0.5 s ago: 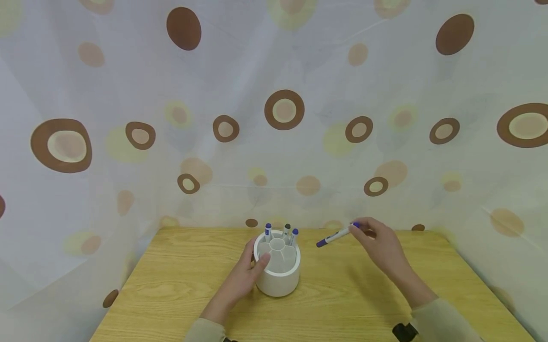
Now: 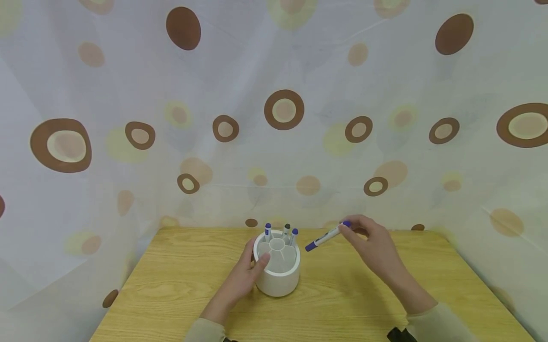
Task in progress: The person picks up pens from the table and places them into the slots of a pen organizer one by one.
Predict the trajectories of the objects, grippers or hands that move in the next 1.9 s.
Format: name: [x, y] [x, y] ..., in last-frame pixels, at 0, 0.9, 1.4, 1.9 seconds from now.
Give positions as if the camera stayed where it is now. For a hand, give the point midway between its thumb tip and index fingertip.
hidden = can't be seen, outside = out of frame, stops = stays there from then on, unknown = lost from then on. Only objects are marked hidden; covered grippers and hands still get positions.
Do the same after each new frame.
white marker pen with blue cap: [328, 236] [306, 245] [297, 251] [296, 254]
right hand: [344, 224] [319, 229] [307, 236] [303, 237]

